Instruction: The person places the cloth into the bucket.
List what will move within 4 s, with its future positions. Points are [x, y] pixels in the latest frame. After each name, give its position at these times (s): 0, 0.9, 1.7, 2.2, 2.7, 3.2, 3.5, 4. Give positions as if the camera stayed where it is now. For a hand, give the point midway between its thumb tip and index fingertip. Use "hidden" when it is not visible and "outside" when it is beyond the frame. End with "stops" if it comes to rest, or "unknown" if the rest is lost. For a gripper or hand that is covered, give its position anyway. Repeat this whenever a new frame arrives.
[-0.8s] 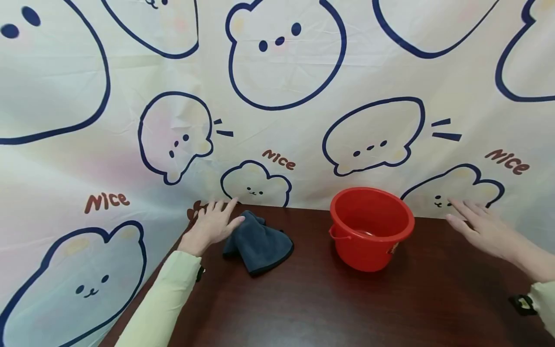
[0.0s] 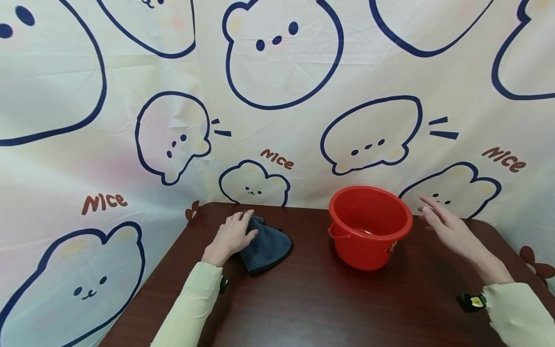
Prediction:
dark blue-gray cloth: [261, 245] [262, 246] [268, 240] [277, 230] [292, 212] [312, 197] [330, 192] [361, 184]
left hand: [249, 220] [250, 241] [254, 230] [260, 218] [275, 199] [294, 185] [308, 180] [336, 170]
right hand: [415, 205] [404, 208] stops

